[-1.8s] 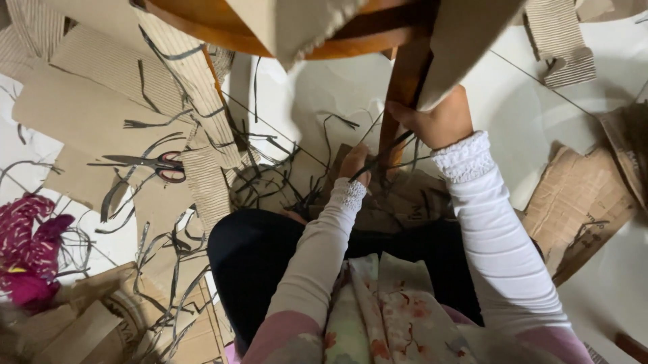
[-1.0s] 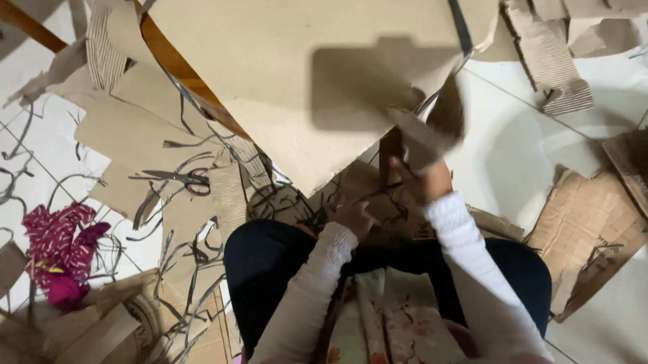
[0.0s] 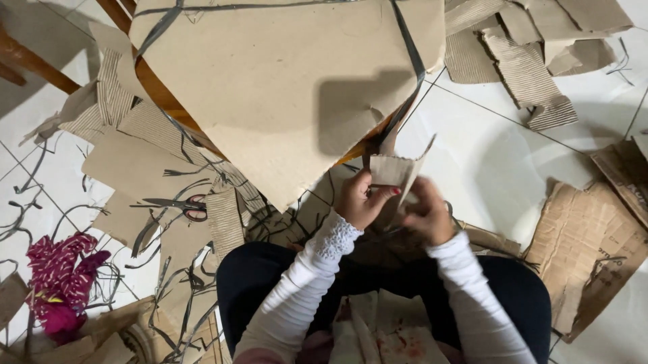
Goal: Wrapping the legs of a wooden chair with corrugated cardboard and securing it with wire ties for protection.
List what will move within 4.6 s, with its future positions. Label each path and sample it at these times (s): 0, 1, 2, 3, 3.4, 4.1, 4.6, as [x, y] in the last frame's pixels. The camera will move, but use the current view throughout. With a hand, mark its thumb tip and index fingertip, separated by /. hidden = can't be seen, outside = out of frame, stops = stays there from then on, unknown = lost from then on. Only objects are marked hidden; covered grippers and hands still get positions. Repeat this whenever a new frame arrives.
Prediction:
small corrugated cardboard piece: [401, 174] [416, 181] [392, 170] [382, 156] [390, 157] stops
black plastic tie string: hidden [418, 215] [399, 193] [392, 190] [393, 195] [427, 181] [410, 159]
left hand: [398, 187]/[381, 188] [404, 184]/[372, 165] [376, 172]/[372, 165] [355, 171]/[355, 168] [377, 166]/[377, 165] [380, 172]/[380, 170] [378, 170]/[383, 173]
right hand: [403, 220]/[412, 176] [436, 183]/[471, 174] [402, 164]/[412, 159] [383, 176]/[386, 142] [400, 188]/[404, 153] [435, 180]/[422, 171] [430, 159]/[421, 155]

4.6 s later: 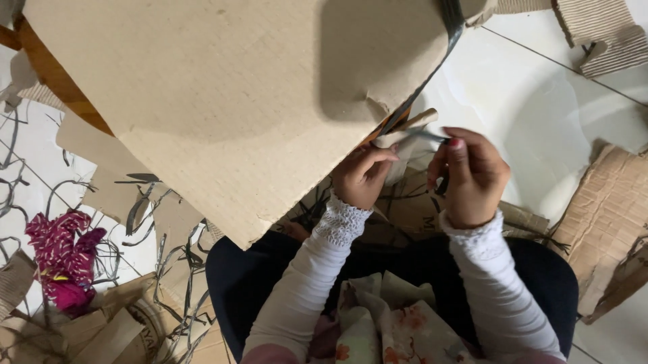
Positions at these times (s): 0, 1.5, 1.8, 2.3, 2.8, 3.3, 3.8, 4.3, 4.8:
black plastic tie string: [433, 139] [410, 165] [426, 120] [415, 129] hidden hidden hidden hidden [413, 168]
left hand: [392, 150]/[399, 156] [388, 154]/[392, 155] [393, 152]/[396, 156] [393, 152]/[395, 154] [380, 155]/[394, 160] [400, 158]/[389, 154] [357, 149]/[361, 141] [363, 154]/[351, 158] [392, 165]/[398, 165]
right hand: [458, 139]/[447, 134] [435, 141]/[439, 112] [437, 129]/[436, 127] [419, 130]/[425, 117] [416, 128]/[414, 122] [357, 153]/[384, 105] [366, 152]/[382, 105] [367, 131]/[398, 104] [395, 157]/[414, 127]

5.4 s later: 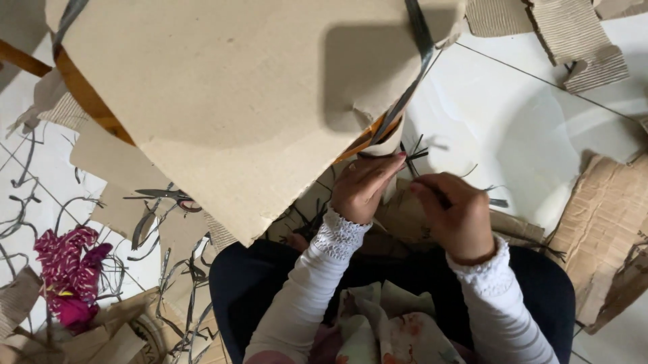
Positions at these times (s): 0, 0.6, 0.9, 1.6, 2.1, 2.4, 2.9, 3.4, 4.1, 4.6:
black plastic tie string: [412, 168] [430, 188] [425, 187] [418, 192] [419, 149] [406, 141] [428, 135] [399, 148] [400, 162] [400, 160]
left hand: [393, 167]/[404, 153] [396, 177]/[399, 167] [393, 176]/[397, 167] [389, 166]/[392, 179] [386, 165]/[378, 181] [389, 167]/[385, 180] [410, 176]/[418, 158] [386, 174]/[386, 179] [375, 172]/[372, 158] [376, 177]/[372, 159]
right hand: [415, 185]/[416, 184] [454, 213]/[452, 213] [471, 225]/[465, 233] [432, 222]/[418, 202] [462, 202]/[468, 201] [385, 241]/[393, 222] [384, 215]/[385, 202] [392, 179]/[406, 167] [394, 170]/[387, 178] [391, 171]/[386, 174]

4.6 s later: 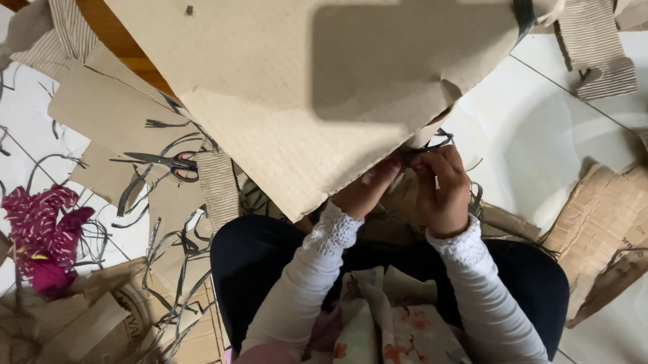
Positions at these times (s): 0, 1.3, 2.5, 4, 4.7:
black plastic tie string: [427, 148] [404, 163] [420, 152] [414, 159] [409, 158]
left hand: [400, 164]/[394, 145] [372, 208]/[368, 205] [373, 211]/[367, 203] [410, 167]/[402, 157] [406, 167]/[405, 157]
right hand: [419, 158]/[413, 161] [420, 167]/[406, 162] [443, 128]/[440, 140] [434, 168]/[433, 165] [416, 158]/[415, 155]

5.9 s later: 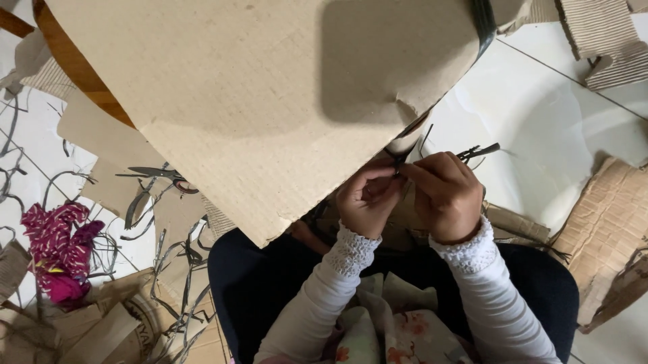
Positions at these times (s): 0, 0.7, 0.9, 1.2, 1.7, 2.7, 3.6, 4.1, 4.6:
black plastic tie string: [405, 160] [408, 157] [407, 157] [407, 158] [403, 168] [419, 143] hidden hidden hidden
scissors with red and black handles: [167, 175] [167, 175] [167, 175] [167, 175] [167, 175] [167, 175] [167, 175] [177, 205] [204, 232]
left hand: [397, 177]/[394, 170] [404, 168]/[395, 161] [400, 161]/[391, 157] [395, 168]/[392, 161] [391, 178]/[386, 172] [340, 232]/[338, 217] [257, 259]/[251, 257] [259, 251]/[253, 249] [250, 243]/[241, 229]
right hand: [421, 169]/[402, 171] [406, 180]/[401, 181] [396, 184]/[397, 176] [402, 173]/[401, 173] [419, 167]/[415, 169] [388, 219]/[377, 213] [252, 229]/[244, 224] [243, 212]/[241, 207] [267, 219]/[261, 210]

